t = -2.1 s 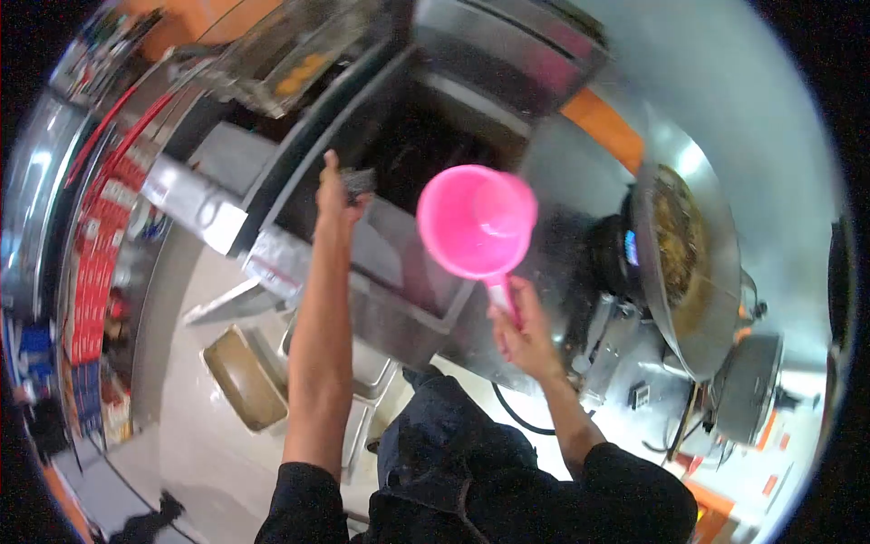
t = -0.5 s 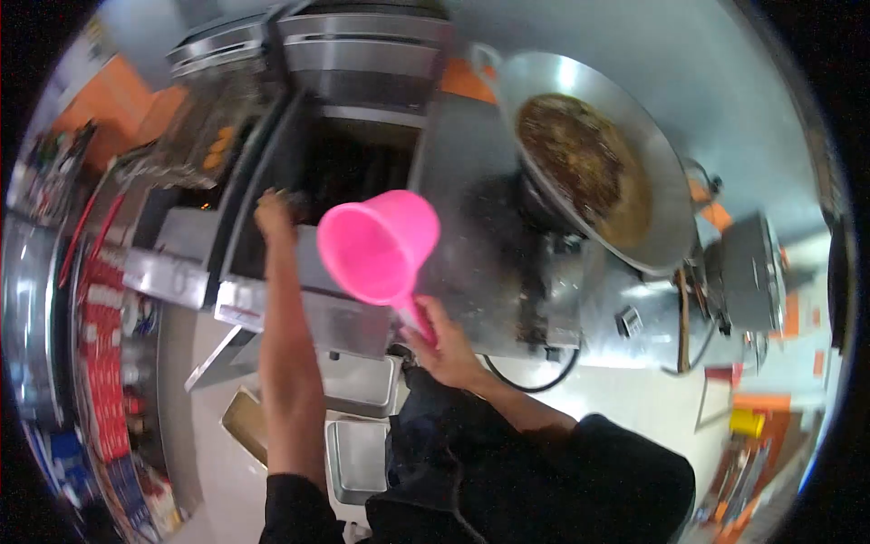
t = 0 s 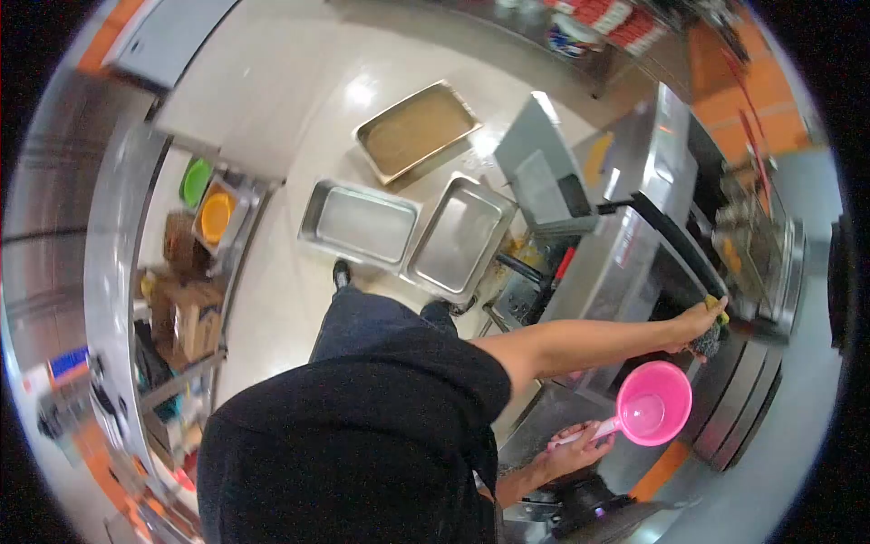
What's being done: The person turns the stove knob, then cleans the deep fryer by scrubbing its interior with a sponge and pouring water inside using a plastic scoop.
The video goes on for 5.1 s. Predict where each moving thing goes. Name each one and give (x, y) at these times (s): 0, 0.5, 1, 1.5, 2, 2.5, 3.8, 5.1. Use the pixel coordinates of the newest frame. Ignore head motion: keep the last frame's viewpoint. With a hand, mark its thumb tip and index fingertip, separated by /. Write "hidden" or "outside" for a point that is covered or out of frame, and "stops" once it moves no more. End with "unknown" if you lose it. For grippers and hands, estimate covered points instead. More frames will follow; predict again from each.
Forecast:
pink plastic scoop: (652, 404) (448, 203) (370, 222) (381, 231) (386, 234) (388, 233) (378, 222) (704, 402)
yellow sponge with steel scourer: (711, 326) (347, 182) (317, 206) (312, 207) (311, 212) (309, 217) (308, 221) (265, 276)
rectangular stainless steel pan: (360, 224) (360, 224) (359, 227) (364, 237) (365, 238) (364, 242) (360, 236) (365, 232)
left hand: (722, 289)/(720, 316) (356, 178)/(358, 174) (319, 209)/(314, 207) (313, 209)/(310, 209) (312, 215)/(308, 215) (309, 221)/(306, 219) (309, 224)/(306, 226) (284, 270)/(284, 272)
right hand: (601, 419)/(613, 421) (423, 254)/(435, 247) (373, 233)/(372, 239) (384, 232)/(382, 235) (390, 232)/(389, 233) (394, 227)/(394, 228) (379, 248)/(382, 243) (685, 411)/(678, 408)

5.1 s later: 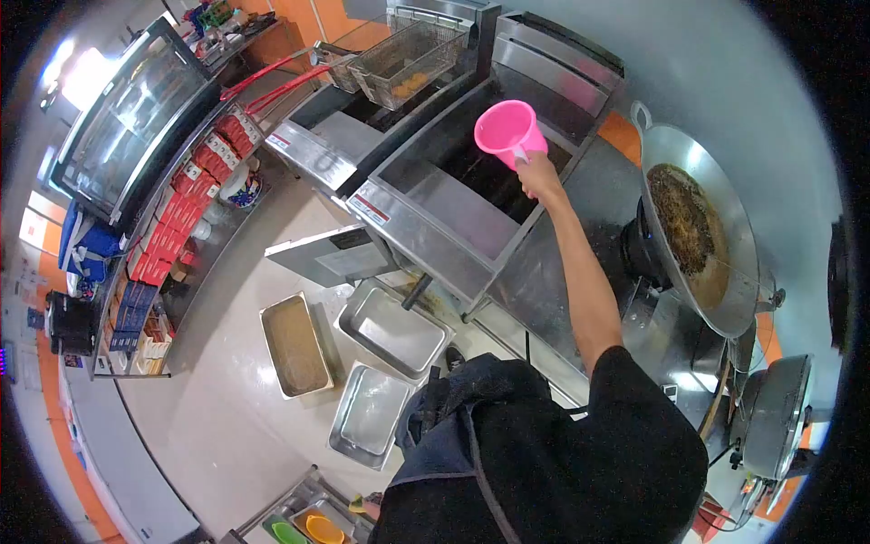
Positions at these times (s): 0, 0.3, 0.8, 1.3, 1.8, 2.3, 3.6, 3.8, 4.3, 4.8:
pink plastic scoop: (511, 133) (528, 128) (538, 102) (539, 91) (543, 98) (417, 156) hidden hidden hidden (376, 390)
yellow sponge with steel scourer: (360, 505) (354, 506) (295, 471) (311, 449) (323, 448) (335, 465) hidden hidden hidden hidden
left hand: (360, 490)/(363, 489) (355, 491)/(355, 487) (288, 461)/(294, 460) (308, 440)/(312, 438) (319, 436)/(327, 437) (336, 458)/(336, 458) unknown
right hand: (518, 156)/(517, 164) (524, 145)/(526, 148) (528, 115)/(532, 116) (529, 113)/(532, 109) (547, 130)/(551, 130) (435, 214)/(442, 192) unknown

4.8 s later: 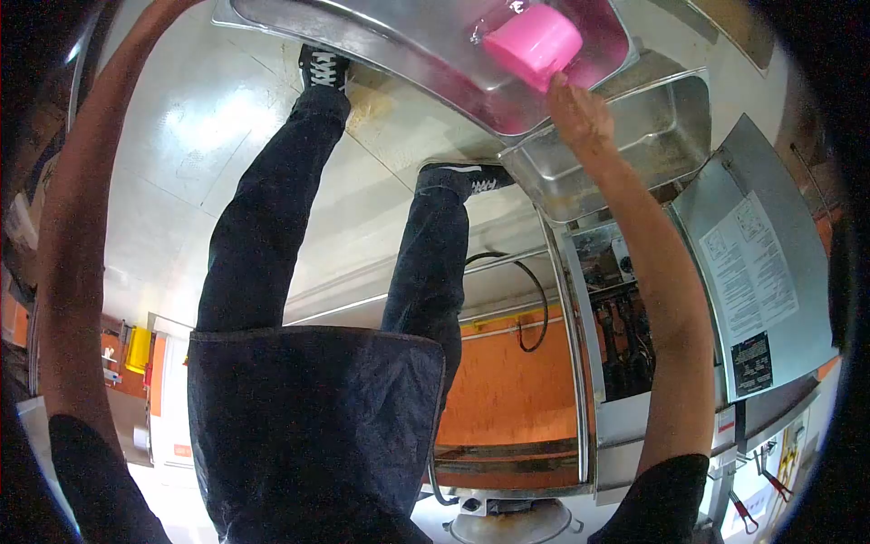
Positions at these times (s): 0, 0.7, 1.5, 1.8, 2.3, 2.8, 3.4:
pink plastic scoop: (534, 46) (511, 45) (690, 460) outside outside (616, 511) (626, 504)
yellow sponge with steel scourer: hidden outside (227, 11) (74, 326) outside outside outside
rectangular stainless steel pan: (435, 41) (433, 9) outside stops
left hand: outside outside (247, 6)/(237, 0) (106, 323)/(105, 313) outside outside outside
right hand: (556, 91)/(562, 86) (527, 110)/(514, 102) (615, 531)/(625, 502) outside outside (620, 508)/(620, 507) (630, 503)/(631, 496)

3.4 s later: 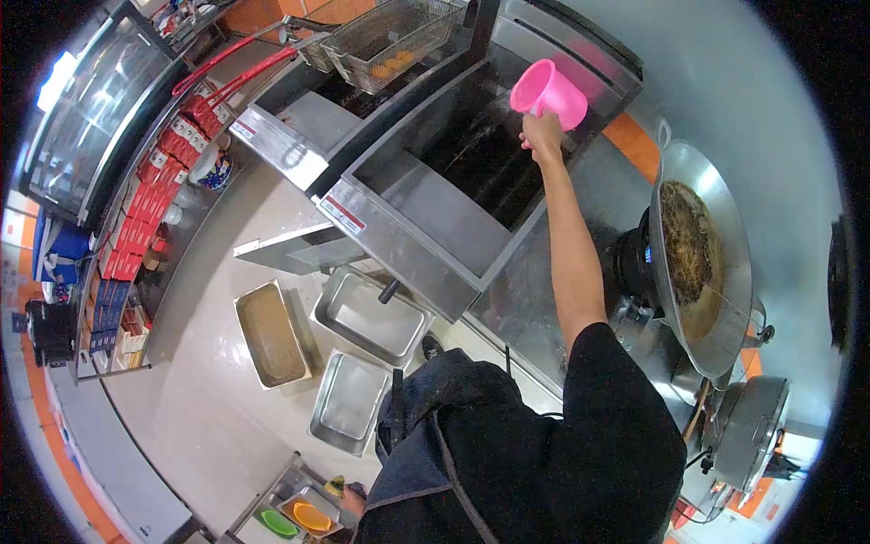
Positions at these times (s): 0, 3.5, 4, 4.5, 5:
pink plastic scoop: (548, 95) hidden (362, 373) (360, 392) (349, 395)
yellow sponge with steel scourer: (341, 487) hidden hidden (335, 440) (338, 437)

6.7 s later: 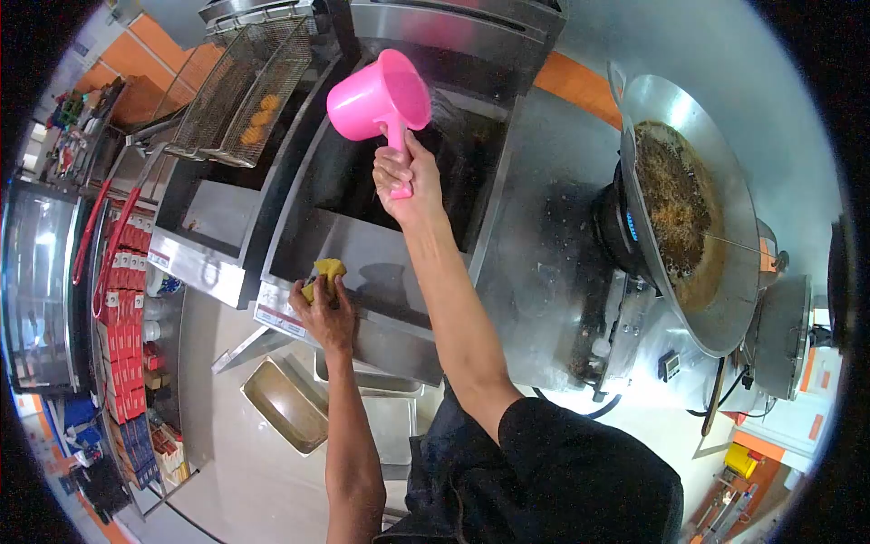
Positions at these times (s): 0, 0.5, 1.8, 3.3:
pink plastic scoop: (381, 99) (348, 137) (247, 187) (195, 347)
right hand: (408, 128)/(385, 125) (387, 182)/(359, 173) (286, 252)/(248, 261) (244, 395)/(240, 372)

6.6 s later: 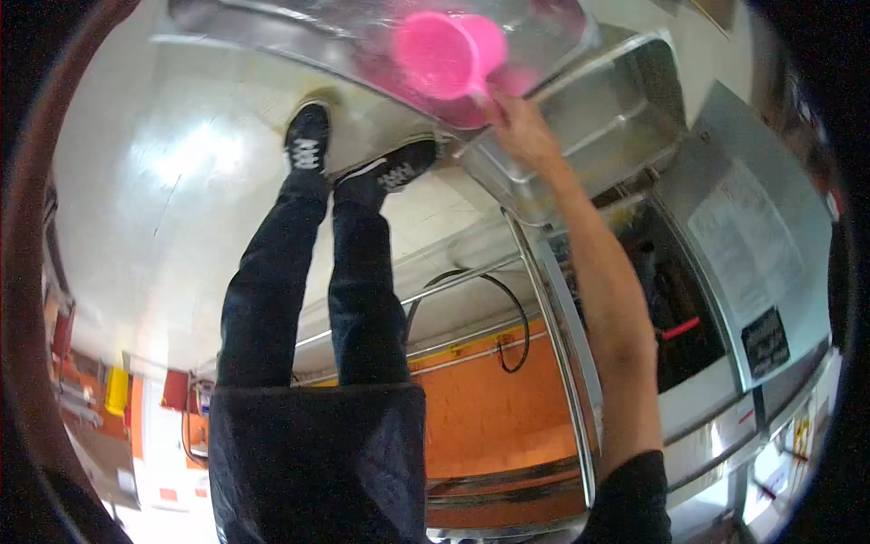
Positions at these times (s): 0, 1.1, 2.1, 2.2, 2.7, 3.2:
pink plastic scoop: hidden hidden (636, 511) (639, 499) (667, 495) (661, 502)
yellow sponge with steel scourer: hidden (80, 317) outside outside outside outside

